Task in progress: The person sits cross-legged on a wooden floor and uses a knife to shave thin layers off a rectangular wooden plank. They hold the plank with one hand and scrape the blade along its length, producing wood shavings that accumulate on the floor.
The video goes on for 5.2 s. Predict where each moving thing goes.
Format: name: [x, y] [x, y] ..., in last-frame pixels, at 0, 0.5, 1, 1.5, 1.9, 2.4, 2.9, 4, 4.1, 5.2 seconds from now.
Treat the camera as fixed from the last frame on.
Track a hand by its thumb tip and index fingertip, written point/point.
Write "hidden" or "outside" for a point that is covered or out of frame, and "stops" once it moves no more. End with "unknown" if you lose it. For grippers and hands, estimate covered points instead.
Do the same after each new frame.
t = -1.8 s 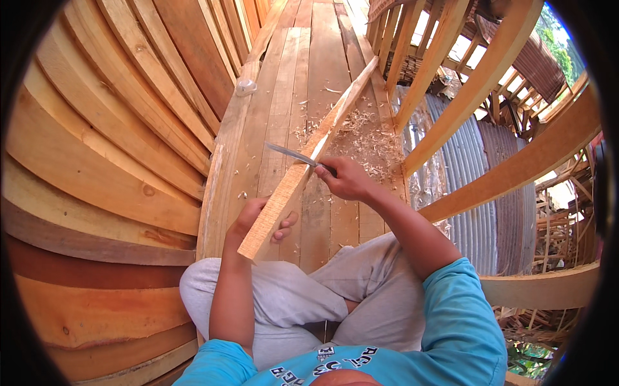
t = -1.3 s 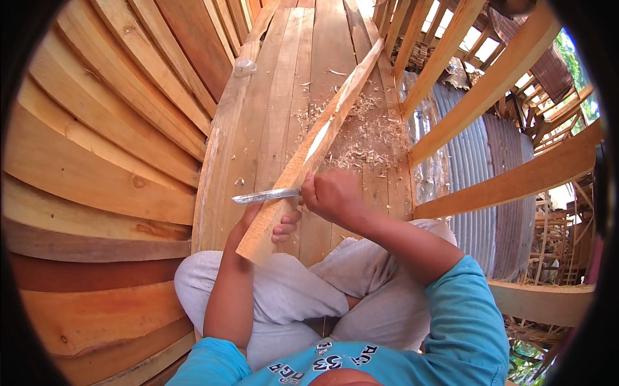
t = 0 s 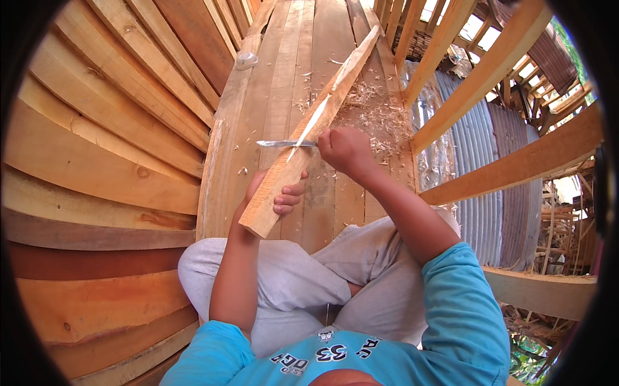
knife with dark handle: [304, 144] [300, 137] [284, 161] [304, 133] [302, 138] [308, 131] [306, 133] [317, 128] stops
left hand: [283, 169]/[303, 175] [287, 170]/[306, 176] [283, 177]/[304, 185] [289, 172]/[308, 178] [290, 175]/[311, 182] [289, 174]/[309, 182] [289, 175]/[310, 181] [289, 172]/[309, 183] [292, 173]/[312, 185] [287, 175]/[306, 188]
right hand: [326, 131]/[336, 147] [324, 131]/[333, 146] [306, 148]/[321, 168] [327, 128]/[336, 148] [328, 125]/[338, 143] [328, 124]/[337, 142] [328, 124]/[336, 136] [323, 134]/[338, 141] [319, 137]/[337, 147] [317, 131]/[341, 154]

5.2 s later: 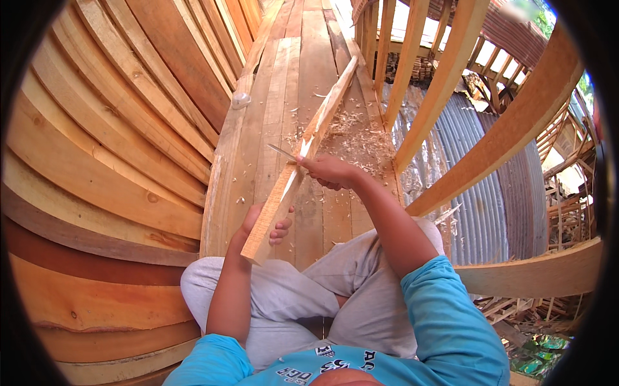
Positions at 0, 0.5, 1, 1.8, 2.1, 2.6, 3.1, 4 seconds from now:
long wooden plank: [304, 152] [302, 150] [301, 151] [300, 153] [300, 153] [296, 155] [293, 158] [292, 160]
knife with dark handle: [296, 158] [297, 156] [299, 151] [304, 154] [314, 164] [345, 131] [349, 130] [303, 157]
left hand: [274, 200]/[291, 210] [275, 200]/[291, 209] [273, 200]/[290, 210] [273, 201]/[289, 212] [273, 202]/[289, 212] [263, 198]/[285, 206] [265, 197]/[287, 207] [253, 212]/[276, 214]
right hand: [297, 160]/[319, 178] [299, 158]/[320, 181] [302, 154]/[324, 178] [302, 154]/[318, 176] [310, 150]/[323, 172] [343, 139]/[365, 156] [359, 137]/[362, 135] [313, 170]/[313, 165]

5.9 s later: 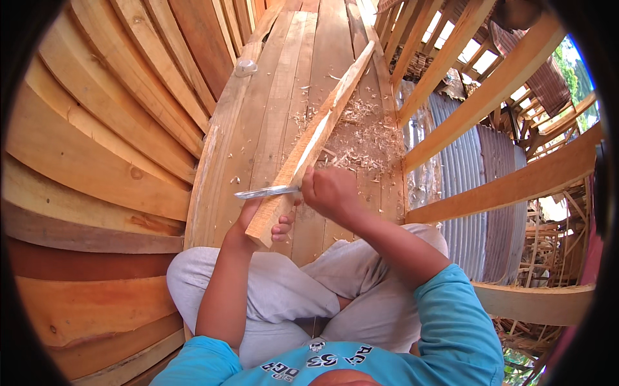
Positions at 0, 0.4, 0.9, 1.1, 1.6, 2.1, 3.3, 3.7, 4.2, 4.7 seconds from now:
long wooden plank: [313, 137] [314, 136] [313, 135] [321, 137] [319, 138] [319, 136] [325, 132] [317, 131] [327, 136] [327, 134]
knife with dark handle: [284, 190] [277, 184] [272, 187] [322, 138] [300, 163] [287, 177] [315, 140] [293, 163] [319, 144] [321, 142]
left hand: [267, 183]/[295, 199] [274, 185]/[296, 200] [275, 187]/[297, 199] [284, 189]/[306, 202] [280, 193]/[303, 204] [280, 192]/[302, 205] [290, 185]/[311, 196] [280, 188]/[301, 199] [294, 191]/[315, 202] [295, 190]/[315, 201]
right hand: [306, 166]/[318, 188] [303, 170]/[315, 192] [299, 167]/[314, 190] [335, 138]/[341, 161] [322, 147]/[328, 164] [314, 157]/[323, 178] [338, 130]/[343, 149] [313, 155]/[321, 172] [340, 132]/[344, 148] [341, 130]/[349, 144]

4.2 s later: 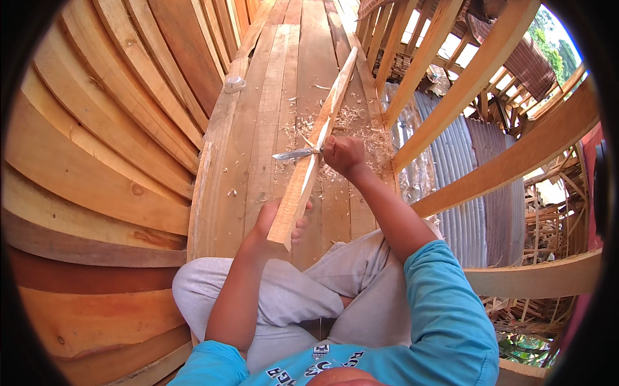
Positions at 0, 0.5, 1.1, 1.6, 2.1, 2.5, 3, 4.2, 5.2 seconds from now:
knife with dark handle: [309, 152] [311, 149] [311, 147] [303, 142] [311, 150] [306, 146] [299, 155] [306, 142] [316, 137]
left hand: [288, 198]/[309, 207] [290, 196]/[309, 205] [289, 195]/[309, 204] [281, 194]/[302, 202] [281, 196]/[302, 205] [275, 196]/[299, 202] stops
right hand: [328, 138]/[334, 154] [329, 136]/[337, 149] [331, 139]/[336, 158] [321, 142]/[325, 160] [320, 160]/[330, 165] [323, 154]/[328, 155] [311, 167]/[320, 167] [321, 150]/[327, 151] [314, 151]/[324, 149]

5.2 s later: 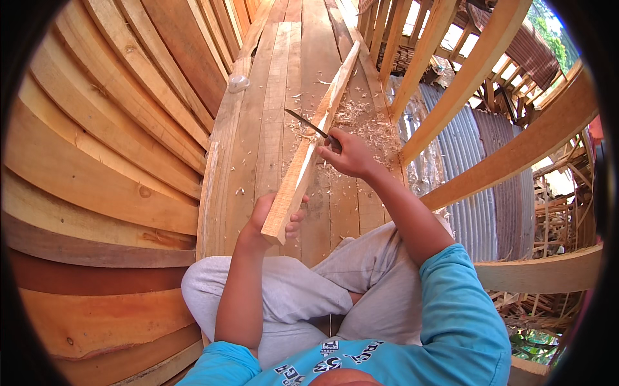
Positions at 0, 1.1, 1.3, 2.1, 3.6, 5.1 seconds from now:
right hand: [320, 146]/[330, 145] [318, 138]/[334, 159] [322, 137]/[336, 163] [313, 142]/[324, 160] [321, 135]/[331, 161] [329, 130]/[344, 155]

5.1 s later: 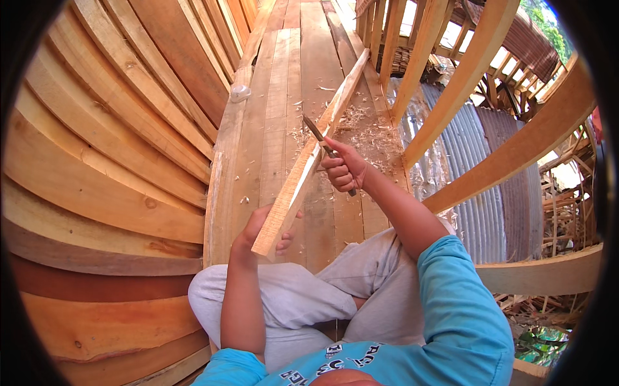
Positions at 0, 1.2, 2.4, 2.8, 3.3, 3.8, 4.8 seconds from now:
long wooden plank: [313, 148] [327, 146] [325, 146] [328, 147] [331, 150] [327, 155] [307, 142]
knife with dark handle: [323, 142] [323, 138] [352, 114] [362, 131] [335, 101] [314, 115] [298, 166]
left hand: [279, 202]/[300, 215] [286, 198]/[316, 215] [283, 197]/[312, 215] [290, 198]/[316, 218] [296, 200]/[322, 218] [298, 199]/[323, 219] [275, 182]/[295, 196]
right hand: [327, 137]/[343, 162] [329, 139]/[337, 164] [354, 116]/[366, 139] [367, 130]/[387, 151] [342, 109]/[334, 97] [327, 110]/[327, 110] [311, 156]/[323, 176]

